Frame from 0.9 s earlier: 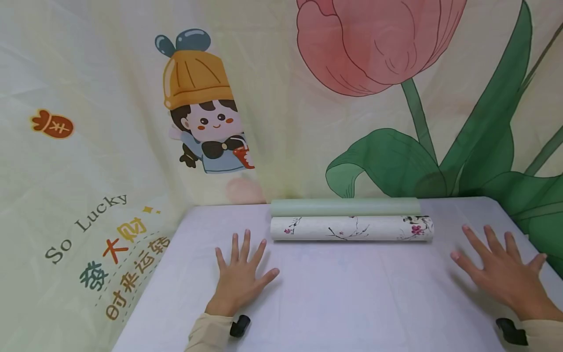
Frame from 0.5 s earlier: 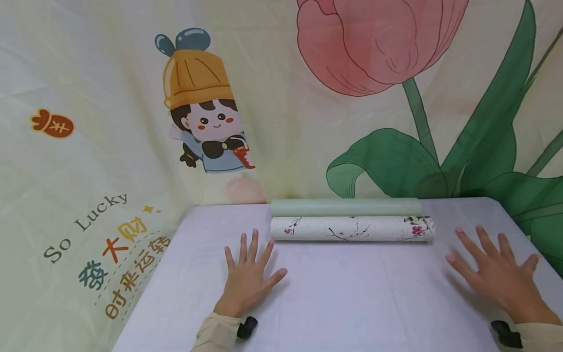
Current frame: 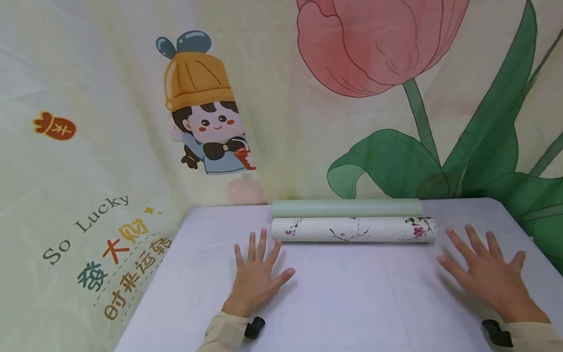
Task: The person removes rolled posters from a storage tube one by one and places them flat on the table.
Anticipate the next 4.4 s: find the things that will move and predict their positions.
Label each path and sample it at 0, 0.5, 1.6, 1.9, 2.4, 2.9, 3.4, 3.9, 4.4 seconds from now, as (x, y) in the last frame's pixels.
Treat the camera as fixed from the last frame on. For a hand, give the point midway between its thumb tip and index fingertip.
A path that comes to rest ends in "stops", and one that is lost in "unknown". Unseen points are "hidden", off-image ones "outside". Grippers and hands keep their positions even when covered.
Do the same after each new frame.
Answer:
left hand: (272, 253) (281, 253) (294, 243) (299, 236) (310, 231) (315, 232) (322, 233) (326, 233) (328, 234)

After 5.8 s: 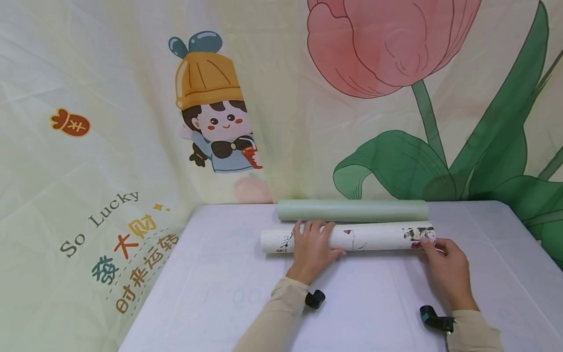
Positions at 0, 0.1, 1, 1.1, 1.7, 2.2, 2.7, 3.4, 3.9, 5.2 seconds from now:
white floral storage tube: (348, 238) (347, 238) (330, 249) (329, 249) (322, 250) (323, 249) (324, 248) (327, 244) (324, 249) (318, 250)
left hand: (323, 236) (323, 237) (306, 248) (304, 249) (297, 250) (295, 248) (296, 246) (317, 241) (316, 247) (309, 247)
right hand: (408, 239) (408, 239) (391, 251) (389, 252) (383, 254) (377, 251) (378, 248) (383, 247) (379, 255) (389, 257)

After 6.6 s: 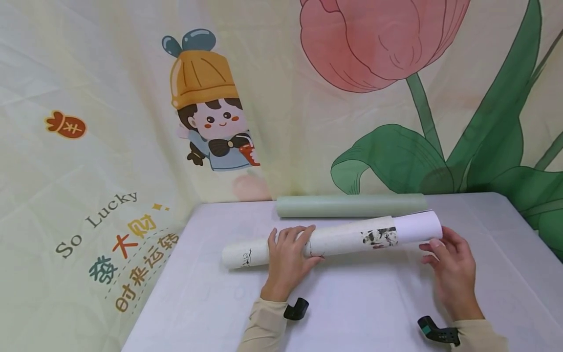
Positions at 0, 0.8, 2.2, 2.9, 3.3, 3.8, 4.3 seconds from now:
world champions poster with white back: (418, 228) (430, 235) (453, 234) (460, 234) (469, 236) (474, 235) (479, 236)
right hand: (417, 232) (393, 235) (402, 233) (401, 234) (410, 233) (420, 231) (430, 230)

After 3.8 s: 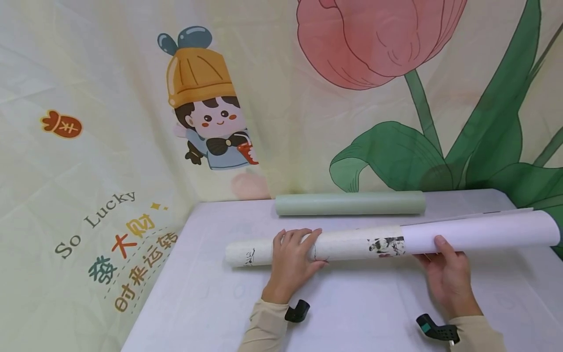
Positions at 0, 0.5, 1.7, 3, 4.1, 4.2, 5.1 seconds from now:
white floral storage tube: (315, 246) (311, 247) (303, 241) (264, 249) (232, 256) (228, 256) (206, 261)
world champions poster with white back: (473, 234) (479, 234) (478, 234) (470, 236) (460, 236) stops
left hand: (309, 245) (306, 244) (295, 240) (261, 242) (234, 245) (231, 244) (204, 251)
right hand: (419, 229) (429, 228) (447, 226) (432, 227) (425, 228) (424, 227) (420, 228)

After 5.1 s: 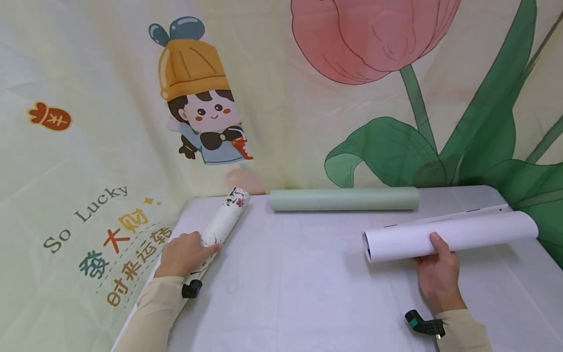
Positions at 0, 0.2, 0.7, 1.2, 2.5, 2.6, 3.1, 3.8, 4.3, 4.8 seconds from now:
white floral storage tube: (199, 257) (196, 258) (189, 261) (188, 261) (191, 263) (191, 263) (189, 263) stops
world champions poster with white back: (450, 234) (450, 234) (448, 234) (446, 235) (429, 235) (425, 235) (409, 239) (398, 244) (389, 246) (380, 254)
left hand: (198, 247) (196, 247) (190, 250) (189, 248) (181, 231) (182, 229) (197, 228) (270, 243) (298, 250) (320, 264)
right hand: (415, 227) (414, 227) (413, 227) (411, 227) (395, 231) (393, 232) (379, 237) (369, 240) (363, 243) (354, 251)

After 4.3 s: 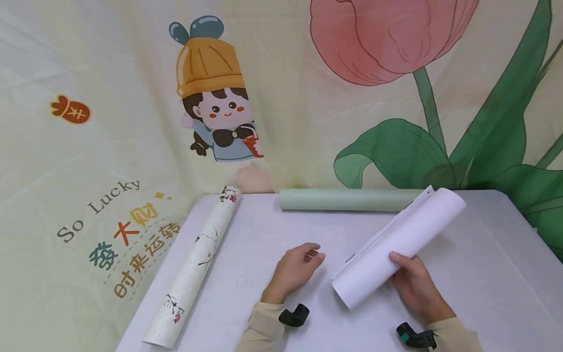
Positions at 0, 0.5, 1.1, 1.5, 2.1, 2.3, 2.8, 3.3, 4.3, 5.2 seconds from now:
world champions poster with white back: (399, 246) (390, 254) (382, 258) (374, 254) (369, 249) (366, 246) (366, 252) (373, 254) (374, 252) (376, 250)
left hand: (307, 249) (329, 262) (333, 273) (332, 272) (325, 272) (323, 269) (321, 272) (322, 271) (324, 271) (315, 268)
right hand: (372, 242) (364, 250) (358, 254) (359, 250) (369, 243) (370, 239) (373, 246) (370, 247) (385, 241) (398, 241)

